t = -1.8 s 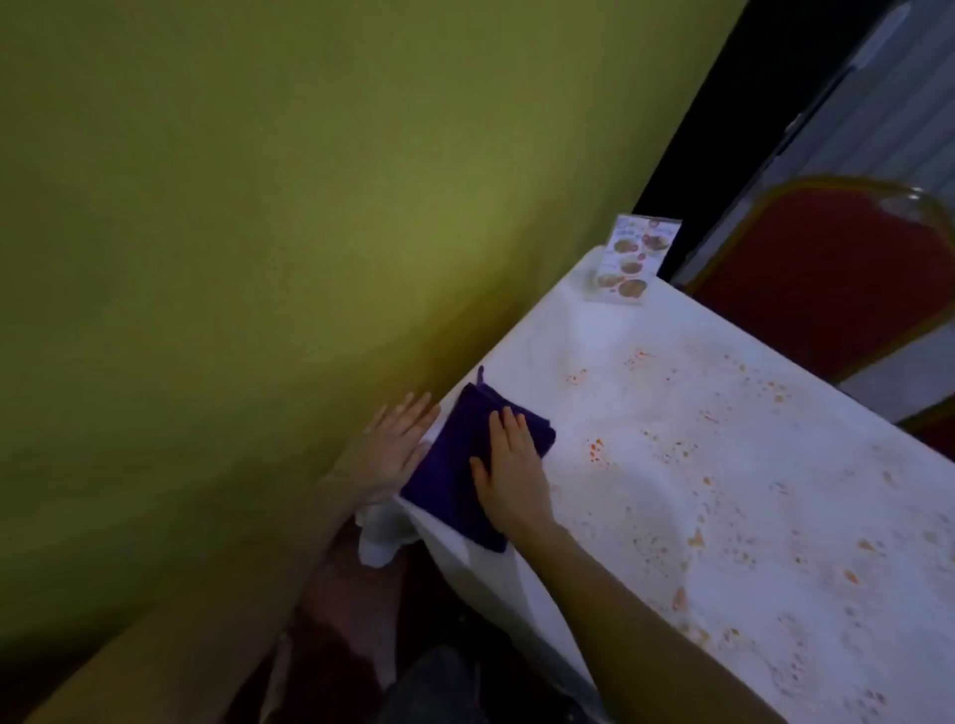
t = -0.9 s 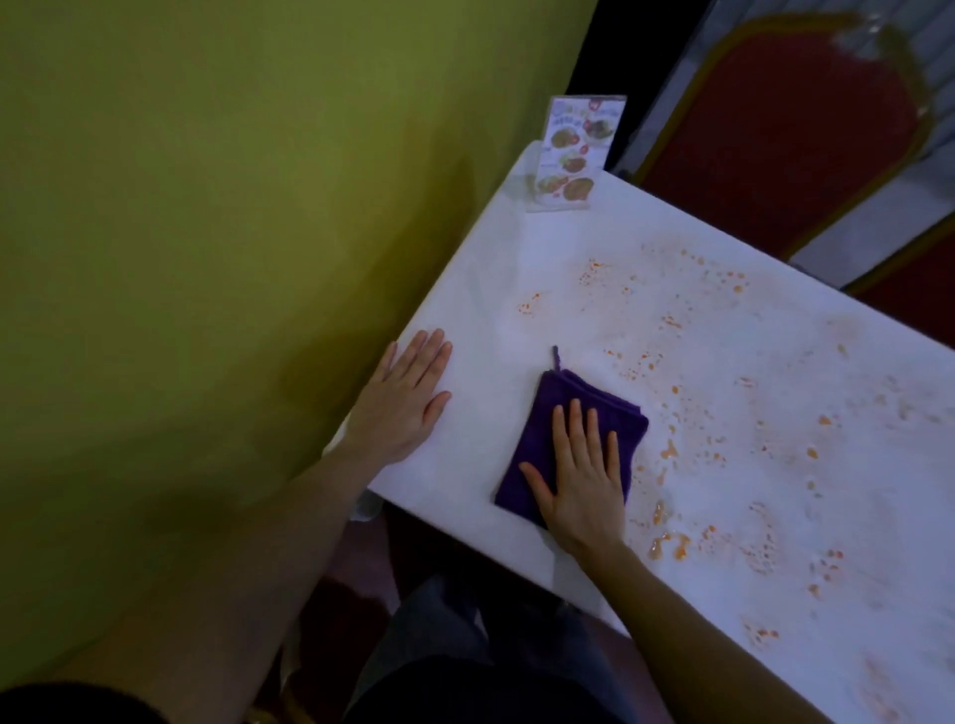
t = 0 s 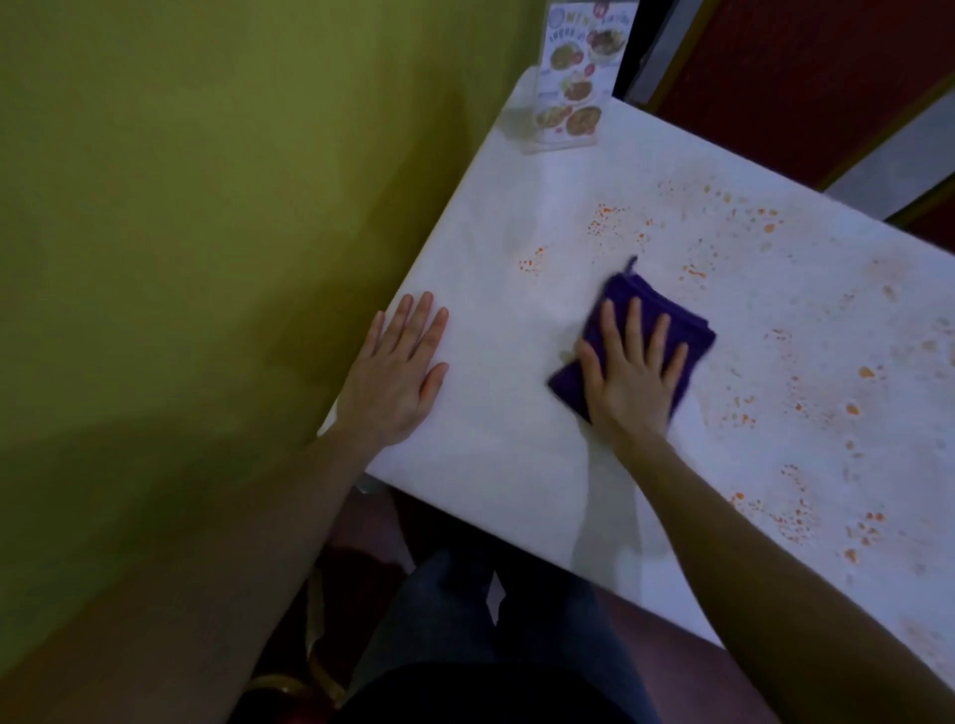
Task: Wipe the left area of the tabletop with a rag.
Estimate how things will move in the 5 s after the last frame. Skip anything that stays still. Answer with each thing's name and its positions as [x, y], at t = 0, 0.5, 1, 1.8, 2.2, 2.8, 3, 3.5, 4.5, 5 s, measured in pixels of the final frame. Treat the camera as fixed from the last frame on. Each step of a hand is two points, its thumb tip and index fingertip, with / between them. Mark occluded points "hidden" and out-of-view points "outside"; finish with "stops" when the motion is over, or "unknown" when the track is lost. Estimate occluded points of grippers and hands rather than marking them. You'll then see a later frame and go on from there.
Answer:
purple rag: [634, 351] [632, 434] [572, 427] [594, 427] [526, 312] [576, 376] [529, 306] [668, 345] [594, 342] [702, 212]
left hand: [441, 361]/[437, 310] [439, 361]/[435, 310] [441, 362]/[437, 309] [437, 353]/[430, 302] [430, 347]/[426, 298] [431, 353]/[431, 302] [432, 353]/[432, 303] [435, 353]/[434, 302] [480, 289]/[479, 252] [489, 290]/[487, 246]
right hand: [586, 346]/[609, 310] [583, 444]/[602, 399] [522, 447]/[536, 389] [545, 446]/[555, 388] [491, 334]/[482, 289] [533, 393]/[537, 344] [488, 325]/[488, 278] [623, 354]/[646, 310] [554, 356]/[554, 309] [663, 216]/[681, 180]

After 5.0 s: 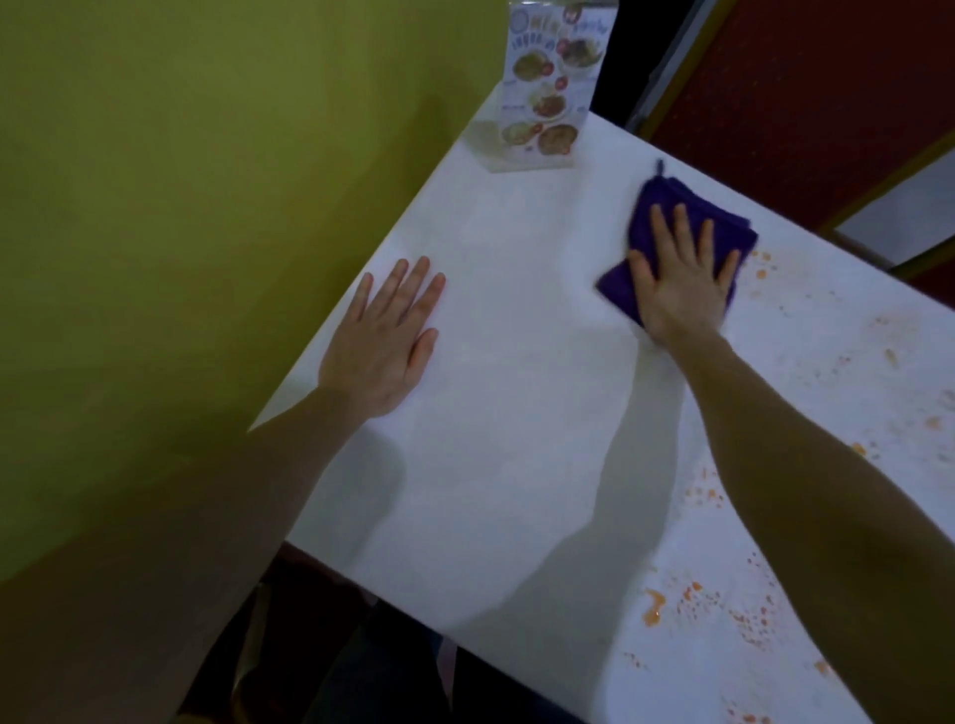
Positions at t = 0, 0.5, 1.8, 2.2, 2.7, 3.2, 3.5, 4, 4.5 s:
purple rag: [679, 254] [554, 313] [716, 234] [639, 332] [699, 257] [604, 309] [627, 418] [537, 391] [623, 470]
left hand: [428, 327]/[432, 276] [429, 326]/[433, 274] [428, 324]/[432, 274] [428, 323]/[431, 271] [427, 326]/[432, 275] [434, 328]/[437, 276] [425, 327]/[430, 274] [427, 333]/[432, 281] [421, 381]/[430, 325]
right hand: [635, 255]/[660, 216] [508, 325]/[514, 275] [671, 234]/[699, 197] [587, 341]/[609, 294] [652, 259]/[682, 219] [551, 315]/[579, 269] [574, 435]/[602, 379] [483, 398]/[512, 344] [565, 466]/[605, 416]

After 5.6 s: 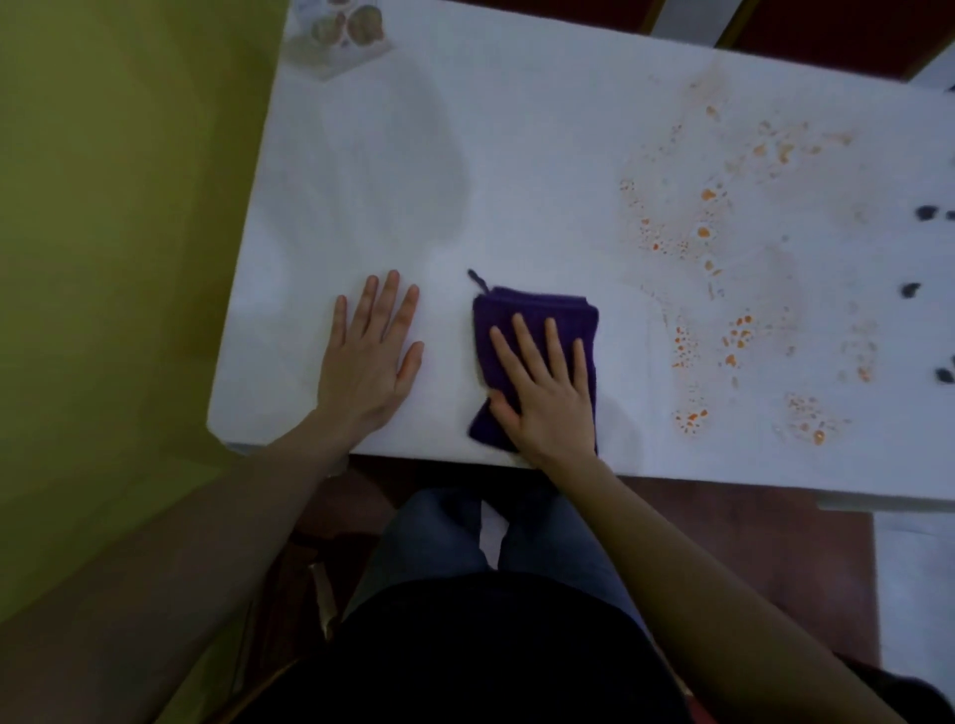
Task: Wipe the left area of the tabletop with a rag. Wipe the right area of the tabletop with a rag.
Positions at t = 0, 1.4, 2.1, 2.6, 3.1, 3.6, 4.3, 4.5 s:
purple rag: [536, 370] [695, 270] [701, 252] [735, 324] [626, 301] [733, 317] [753, 257] [704, 334]
left hand: [416, 343]/[407, 289] [527, 335]/[520, 283] stops
right hand: [495, 394]/[503, 335] [648, 283]/[662, 237] [652, 268]/[669, 222] [688, 346]/[697, 293] [587, 322]/[588, 271] [690, 333]/[704, 286] [714, 269]/[726, 228] [662, 355]/[666, 308]

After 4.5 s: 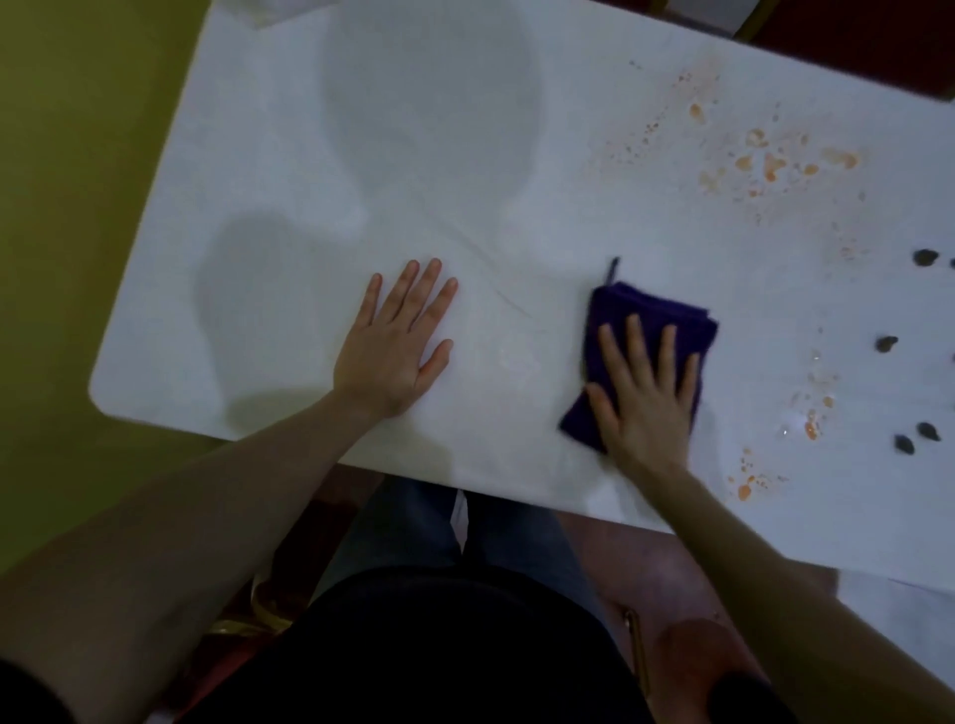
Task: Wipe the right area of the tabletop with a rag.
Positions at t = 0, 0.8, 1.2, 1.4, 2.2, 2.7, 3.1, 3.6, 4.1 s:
purple rag: [642, 367] [676, 305] [567, 220] [633, 145] [598, 86] [698, 173] [600, 98] [688, 204] [670, 110]
left hand: [445, 337]/[445, 278] [451, 324]/[449, 265] [476, 154]/[475, 106] [472, 161]/[471, 113] stops
right hand: [593, 383]/[610, 332] [632, 314]/[659, 271] [531, 238]/[534, 188] [596, 156]/[607, 111] [557, 105]/[566, 58] [651, 180]/[683, 140] [559, 118]/[571, 69] [640, 215]/[672, 174] [633, 127]/[653, 82]

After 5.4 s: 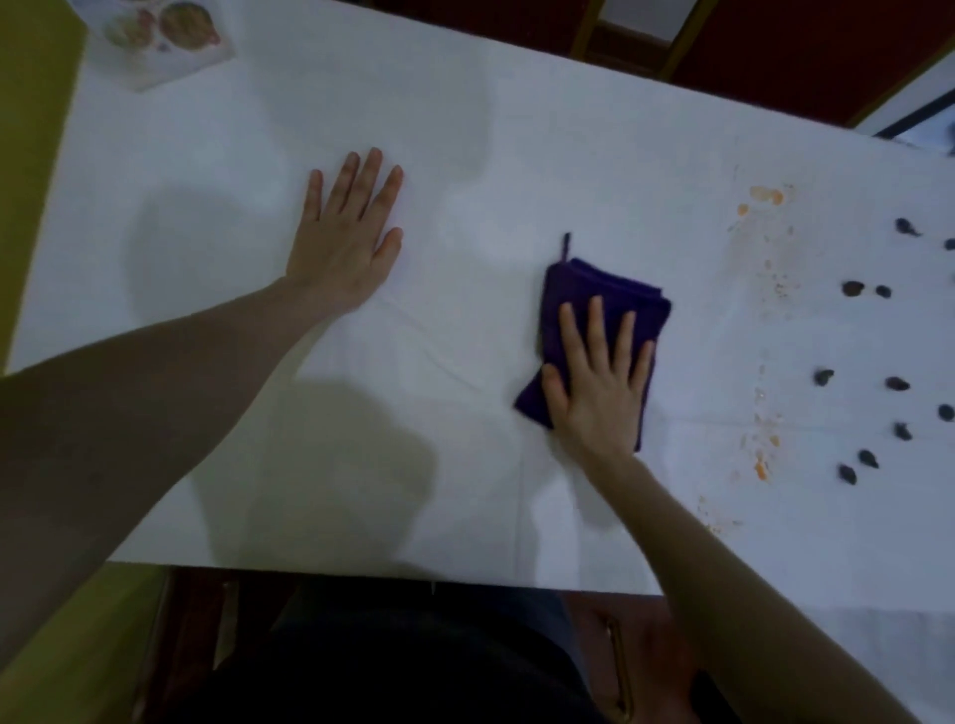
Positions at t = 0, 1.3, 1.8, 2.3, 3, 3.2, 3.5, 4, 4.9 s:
purple rag: [595, 349] [602, 447] [753, 496] [715, 419] [764, 413] [721, 475] [827, 470] [744, 511] [808, 381]
small dark shell scrap: [822, 376] [822, 376] [822, 376] [822, 376] [813, 348] [887, 368] stops
left hand: [391, 229]/[389, 170] [470, 430]/[463, 363] [614, 430]/[599, 370] [614, 429]/[599, 371] [613, 428]/[599, 370] [613, 429]/[598, 371] [607, 429]/[594, 371] [609, 423]/[596, 364] [589, 323]/[582, 268]
right hand: [548, 366]/[571, 313] [562, 466]/[575, 407] [720, 514]/[728, 458] [678, 438]/[688, 382] [721, 427]/[736, 373] [685, 501]/[689, 440] [786, 490]/[797, 433] [708, 538]/[707, 480] [766, 394]/[780, 343]

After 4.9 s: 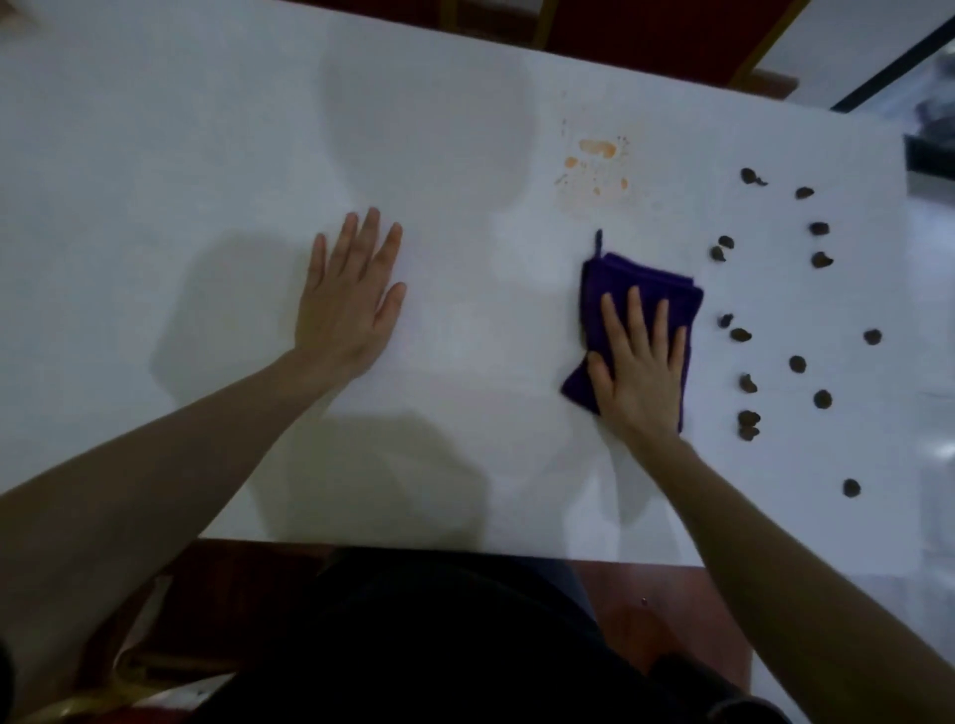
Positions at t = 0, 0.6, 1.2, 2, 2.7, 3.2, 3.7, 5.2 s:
purple rag: [634, 337] [612, 242] [514, 246] [523, 247] [519, 276] [647, 181] [505, 197] [686, 150]
left hand: [396, 283]/[389, 228] [422, 218]/[412, 165] [422, 218]/[410, 167] [426, 223]/[415, 172] [420, 215]/[408, 164] stops
right hand: [593, 352]/[610, 301] [573, 254]/[592, 206] [479, 270]/[480, 216] [488, 272]/[491, 216] [480, 300]/[487, 243] [613, 194]/[633, 153] [474, 221]/[470, 172] [649, 160]/[681, 127]

